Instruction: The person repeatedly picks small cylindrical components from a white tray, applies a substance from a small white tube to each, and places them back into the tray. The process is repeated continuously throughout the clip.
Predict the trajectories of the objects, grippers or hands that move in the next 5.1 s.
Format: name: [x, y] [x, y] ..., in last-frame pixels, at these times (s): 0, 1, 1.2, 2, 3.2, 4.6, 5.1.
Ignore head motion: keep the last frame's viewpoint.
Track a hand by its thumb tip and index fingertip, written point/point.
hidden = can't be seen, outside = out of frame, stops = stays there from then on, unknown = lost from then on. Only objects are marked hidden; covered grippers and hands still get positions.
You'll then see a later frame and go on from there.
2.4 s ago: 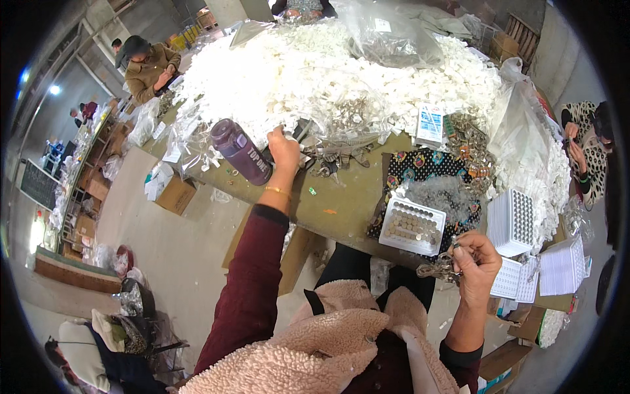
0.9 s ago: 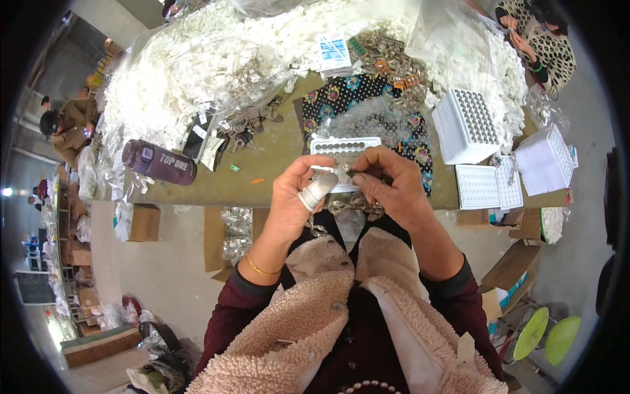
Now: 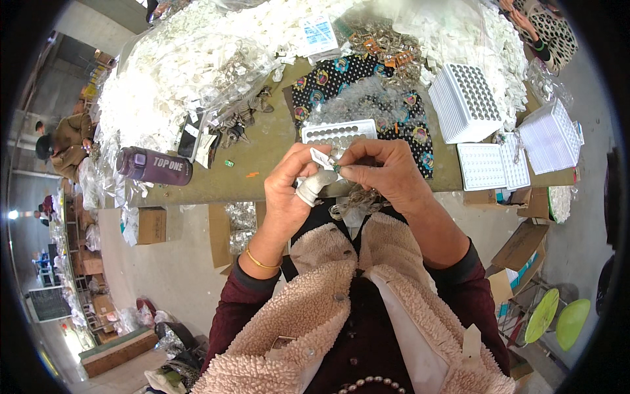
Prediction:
bundled wire string light with green circuit board: [356, 202] [349, 202] [349, 203] [324, 196] [347, 179] [345, 189] [333, 186]
small white hinged battery case: [323, 160] [320, 155] [325, 155] [304, 155] [304, 160] [299, 161] [312, 149]
left hand: [328, 175]/[328, 149] [322, 170]/[318, 158] [324, 172]/[320, 159] [317, 157]/[319, 148] [321, 160]/[316, 148] [313, 165]/[311, 151] [309, 156]/[322, 148]
right hand: [344, 172]/[343, 166] [339, 171]/[337, 167] [339, 171]/[337, 169] [334, 172]/[339, 163] [340, 168]/[342, 167] [333, 162]/[334, 167] [330, 171]/[339, 152]

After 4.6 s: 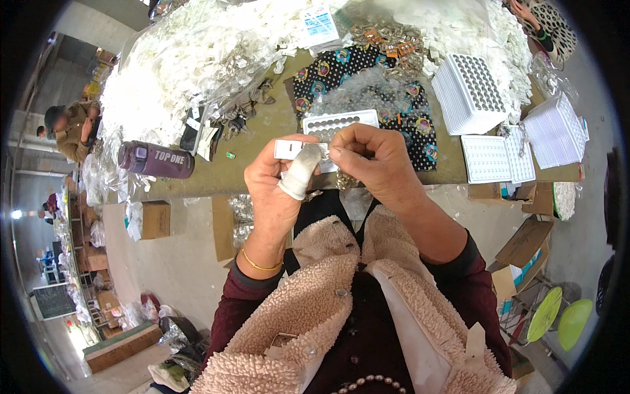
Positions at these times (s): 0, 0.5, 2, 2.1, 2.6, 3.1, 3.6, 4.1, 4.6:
bundled wire string light with green circuit board: [345, 179] [333, 176] [374, 174] [374, 174] [375, 170] [378, 168] [373, 176] [371, 175] [377, 176]
small white hinged battery case: [298, 151] [312, 138] [351, 144] [351, 144] [352, 143] [350, 139] [357, 132] [356, 135] [361, 144]
left hand: [313, 154]/[311, 141] [309, 145]/[323, 138] [355, 164]/[366, 159] [356, 164]/[365, 158] [355, 161]/[365, 157] [356, 156]/[366, 153] [361, 155]/[366, 146] [359, 156]/[362, 152] [362, 160]/[368, 168]
right hand: [333, 152]/[334, 157] [330, 161]/[339, 141] [380, 134]/[378, 130] [378, 135]/[375, 132] [376, 127]/[375, 121] [375, 127]/[371, 123] [365, 146]/[368, 139] [371, 156]/[368, 148] [382, 145]/[380, 139]

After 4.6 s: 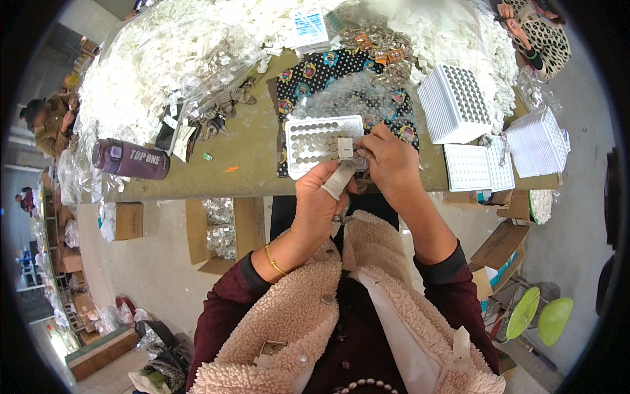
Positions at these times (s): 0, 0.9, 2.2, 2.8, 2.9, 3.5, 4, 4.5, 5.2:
bundled wire string light with green circuit board: [360, 183] [355, 183] [361, 194] [358, 201] [359, 202] [391, 182] [398, 164] [388, 164] [393, 164]
small white hinged battery case: [345, 151] [344, 149] [356, 168] [353, 164] [355, 164] [365, 165] [396, 170] [385, 165] [384, 159]
left hand: [346, 167]/[352, 175] [345, 173]/[349, 163] [338, 170]/[351, 174] [340, 165]/[352, 171] [341, 164]/[352, 171] [347, 169]/[366, 166] [395, 179]/[394, 168] [388, 175]/[388, 166] [383, 163]/[382, 159]
right hand: [365, 151]/[364, 145] [353, 164]/[358, 159] [363, 171]/[358, 160] [354, 172]/[357, 153] [358, 170]/[360, 154] [410, 138]/[396, 132] [393, 127]/[392, 124] [376, 124]/[379, 124] [384, 126]/[383, 119]

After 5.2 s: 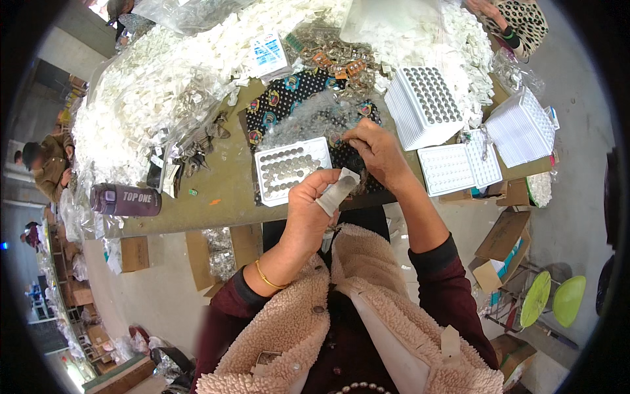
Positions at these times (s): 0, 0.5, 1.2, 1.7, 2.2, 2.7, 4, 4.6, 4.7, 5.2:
bundled wire string light with green circuit board: [362, 179] [361, 180] [364, 178] [361, 175] [361, 180] [361, 175] [357, 184] [378, 183] [377, 177] [371, 140]
small white hinged battery case: [349, 177] [347, 174] [339, 162] [348, 166] [350, 166] [341, 158] [347, 160] [334, 149] [335, 147] [327, 151]
left hand: [348, 182]/[348, 178] [343, 176]/[346, 174] [334, 167]/[340, 161] [347, 177]/[343, 160] [348, 178]/[346, 162] [339, 163]/[339, 155] [326, 159]/[339, 160] [326, 151]/[331, 144] [330, 149]/[332, 144] [332, 145]/[325, 118]
right hand: [352, 141]/[350, 135] [350, 137]/[360, 144] [355, 140]/[356, 142] [348, 145]/[350, 143] [350, 145]/[348, 142] [358, 137]/[358, 134] [349, 155]/[350, 150] [388, 114]/[368, 123] [393, 118]/[369, 112] [386, 121]/[381, 99]

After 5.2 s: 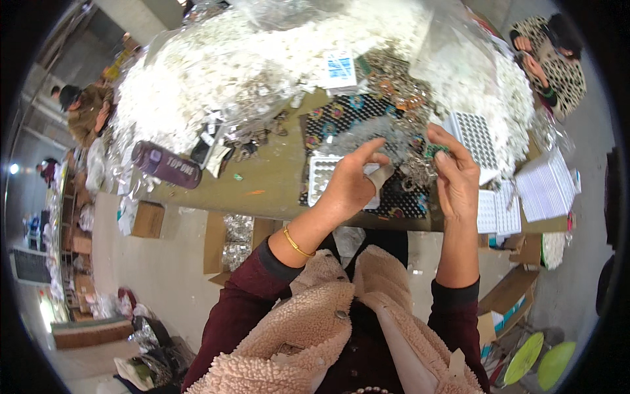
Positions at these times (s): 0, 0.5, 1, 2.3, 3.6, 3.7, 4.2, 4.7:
bundled wire string light with green circuit board: [419, 169] [407, 177] [406, 180] [402, 185] [395, 187] [395, 188] [397, 175] [395, 186]
small white hinged battery case: [385, 169] hidden hidden [311, 99] stops
small white hinged battery case: hidden hidden hidden [400, 154] [391, 152] [390, 151] [378, 137] [395, 155]
left hand: [384, 166]/[384, 141] [298, 115]/[299, 107] [302, 101]/[302, 101] [392, 167]/[395, 153] [394, 167]/[392, 162] [395, 165]/[393, 160] [384, 154]/[384, 148] [396, 171]/[395, 161]
right hand: [436, 156]/[435, 136] [415, 158]/[415, 146] [413, 164]/[412, 150] [414, 169]/[413, 158] [404, 173]/[409, 161] [405, 171]/[409, 160] [433, 159]/[427, 153] [406, 176]/[412, 169]

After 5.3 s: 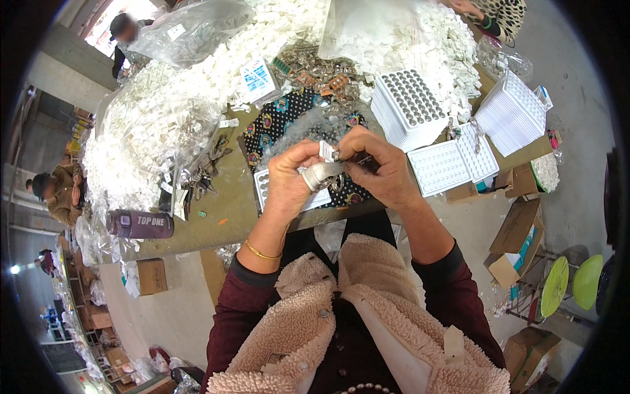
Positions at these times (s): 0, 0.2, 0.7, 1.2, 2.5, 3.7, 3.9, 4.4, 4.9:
bundled wire string light with green circuit board: [337, 178] [337, 179] [338, 178] [338, 178] [358, 164] [351, 195] [349, 194] [353, 199] [347, 199]
small white hinged battery case: [328, 152] [327, 155] [326, 156] [330, 154] [273, 129] [292, 159] [292, 159] [293, 161] [296, 170]
left hand: [337, 166]/[333, 152] [334, 168]/[332, 152] [335, 166]/[332, 152] [335, 166]/[335, 151] [283, 137]/[293, 125] [303, 168]/[299, 149] [301, 168]/[301, 150] [305, 168]/[303, 151] [308, 177]/[305, 155]
right hand: [345, 168]/[347, 156] [346, 169]/[346, 157] [348, 168]/[348, 158] [348, 164]/[347, 156] [363, 149]/[367, 143] [324, 168]/[327, 166] stops

